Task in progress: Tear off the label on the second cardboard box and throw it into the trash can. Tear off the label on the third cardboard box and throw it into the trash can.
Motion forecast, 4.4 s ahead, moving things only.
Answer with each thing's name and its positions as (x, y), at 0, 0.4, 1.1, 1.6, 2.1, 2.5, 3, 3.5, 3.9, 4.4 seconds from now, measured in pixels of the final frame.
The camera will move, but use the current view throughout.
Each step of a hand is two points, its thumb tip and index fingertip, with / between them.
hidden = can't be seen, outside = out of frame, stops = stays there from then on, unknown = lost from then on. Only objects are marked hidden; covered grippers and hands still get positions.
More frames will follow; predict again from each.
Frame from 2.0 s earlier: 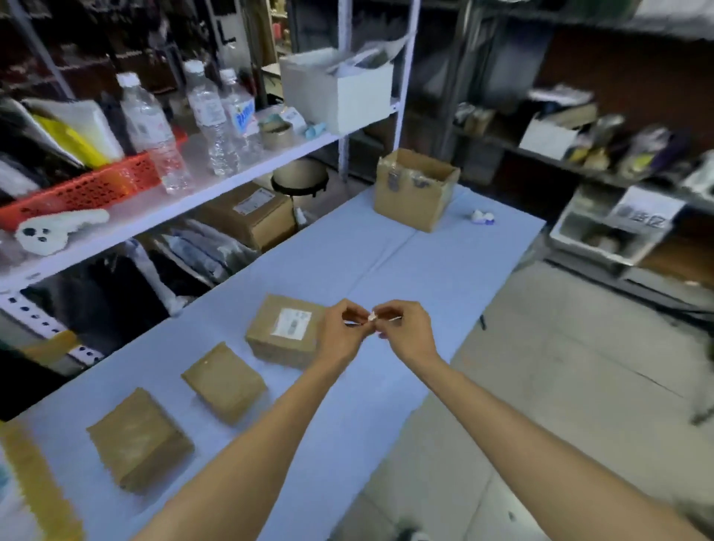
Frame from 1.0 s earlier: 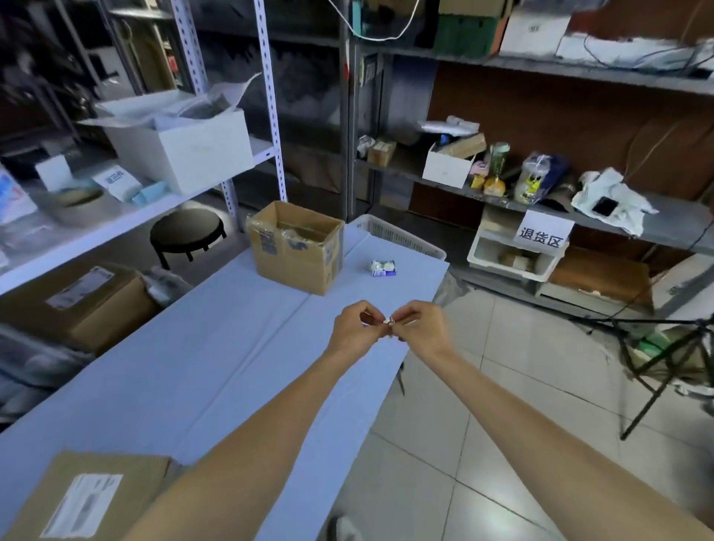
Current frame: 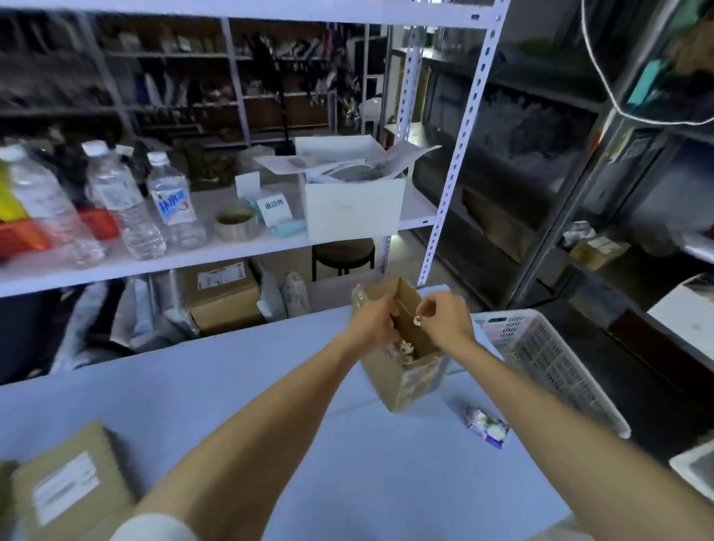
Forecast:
larger sealed cardboard box: (71, 489) (71, 489) (71, 489) (71, 489) (71, 489) (71, 489) (76, 501) (96, 479) (78, 466) (82, 466)
white barcode shipping label: (65, 487) (65, 487) (65, 487) (65, 487) (65, 487) (65, 487) (65, 488) (87, 473) (69, 468) (74, 466)
left hand: (394, 329)/(395, 318) (380, 312)/(380, 303) (347, 316)/(352, 313) (169, 418)/(175, 401) outside outside (14, 535)/(8, 523) outside/(35, 498) outside/(14, 491) (25, 532)/(14, 486)
right hand: (429, 323)/(418, 320) (422, 304)/(416, 311) (395, 312)/(393, 316) (221, 397)/(230, 378) (26, 540)/(52, 501) (72, 491)/(101, 457) (71, 500)/(107, 469) (70, 527)/(110, 480) (60, 523)/(91, 482) (68, 518)/(93, 481)

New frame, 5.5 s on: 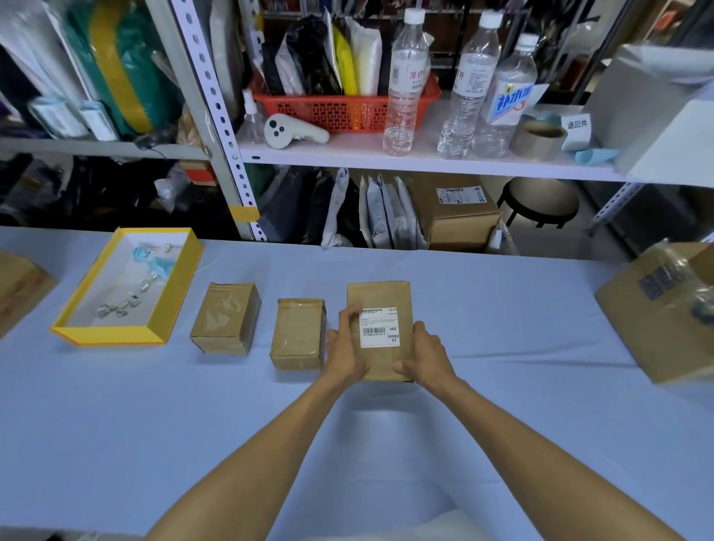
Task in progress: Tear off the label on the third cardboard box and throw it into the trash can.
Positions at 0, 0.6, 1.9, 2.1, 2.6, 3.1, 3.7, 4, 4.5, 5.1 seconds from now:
left hand: (367, 356)/(364, 311) (361, 362)/(367, 309) (362, 300)/(361, 307) (363, 301)/(361, 312) (369, 323)/(361, 303) (367, 309)/(364, 313) (362, 316)/(361, 310) (364, 326)/(358, 306) (369, 309)/(366, 315) (370, 311)/(367, 321)
right hand: (396, 366)/(410, 341) (396, 362)/(412, 340) (402, 358)/(412, 335) (403, 360)/(412, 336) (404, 360)/(412, 337) (405, 361)/(413, 340) (399, 356)/(420, 298) stops

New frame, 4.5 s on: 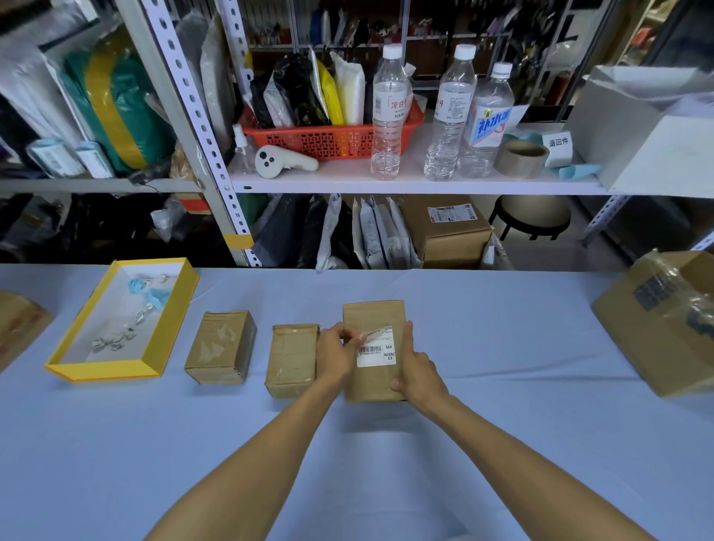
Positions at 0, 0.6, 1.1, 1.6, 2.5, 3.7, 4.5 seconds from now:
white barcode shipping label: (376, 347) (376, 348) (376, 349) (379, 350) (379, 351) (346, 293) (341, 301)
left hand: (363, 333)/(360, 339) (364, 335)/(360, 345) (366, 336)/(361, 350) (369, 342)/(363, 354) (367, 341)/(371, 351) (362, 362)/(333, 314) (369, 368)/(332, 320)
right hand: (395, 381)/(411, 319) (395, 381)/(411, 320) (394, 381)/(412, 318) (395, 384)/(413, 319) (399, 365)/(406, 331) (379, 388)/(407, 348) (352, 368)/(403, 331)

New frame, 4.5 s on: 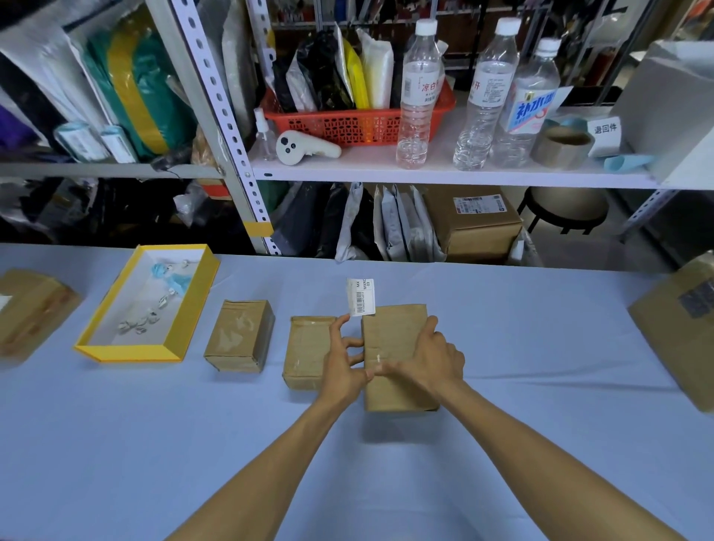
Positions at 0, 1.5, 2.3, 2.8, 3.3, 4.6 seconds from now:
larger sealed cardboard box: (397, 356) (398, 373) (399, 380) stops
white barcode shipping label: (361, 297) (369, 306) (391, 338) (394, 347) (410, 349) (413, 339)
left hand: (388, 367)/(352, 316) (374, 366)/(357, 321) (378, 345)/(366, 332) (385, 344)/(386, 333) (413, 349)/(410, 347) (416, 337)/(406, 328)
right hand: (370, 366)/(425, 330) (418, 346)/(427, 330) (402, 351)/(404, 322) (404, 344)/(401, 344) (411, 345)/(406, 341) (416, 335)/(416, 332)

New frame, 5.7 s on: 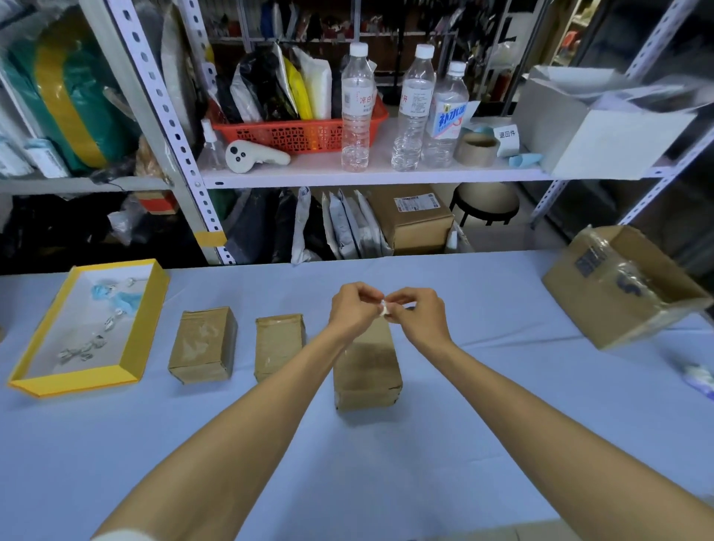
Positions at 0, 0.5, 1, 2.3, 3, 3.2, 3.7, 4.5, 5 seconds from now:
white barcode shipping label: (384, 307) (516, 390) (703, 493) outside hidden hidden hidden hidden hidden
left hand: (383, 307)/(381, 299) (515, 389)/(512, 384) (675, 481)/(693, 481) outside (687, 254)/(679, 255) (681, 253)/(672, 252) (609, 254)/(601, 245) (402, 302)/(405, 294) (294, 320)/(301, 316)
right hand: (391, 304)/(386, 301) (519, 395)/(522, 395) outside outside (700, 255)/(687, 258) (696, 255)/(683, 257) (625, 252)/(614, 244) (462, 301)/(455, 287) (382, 332)/(390, 315)

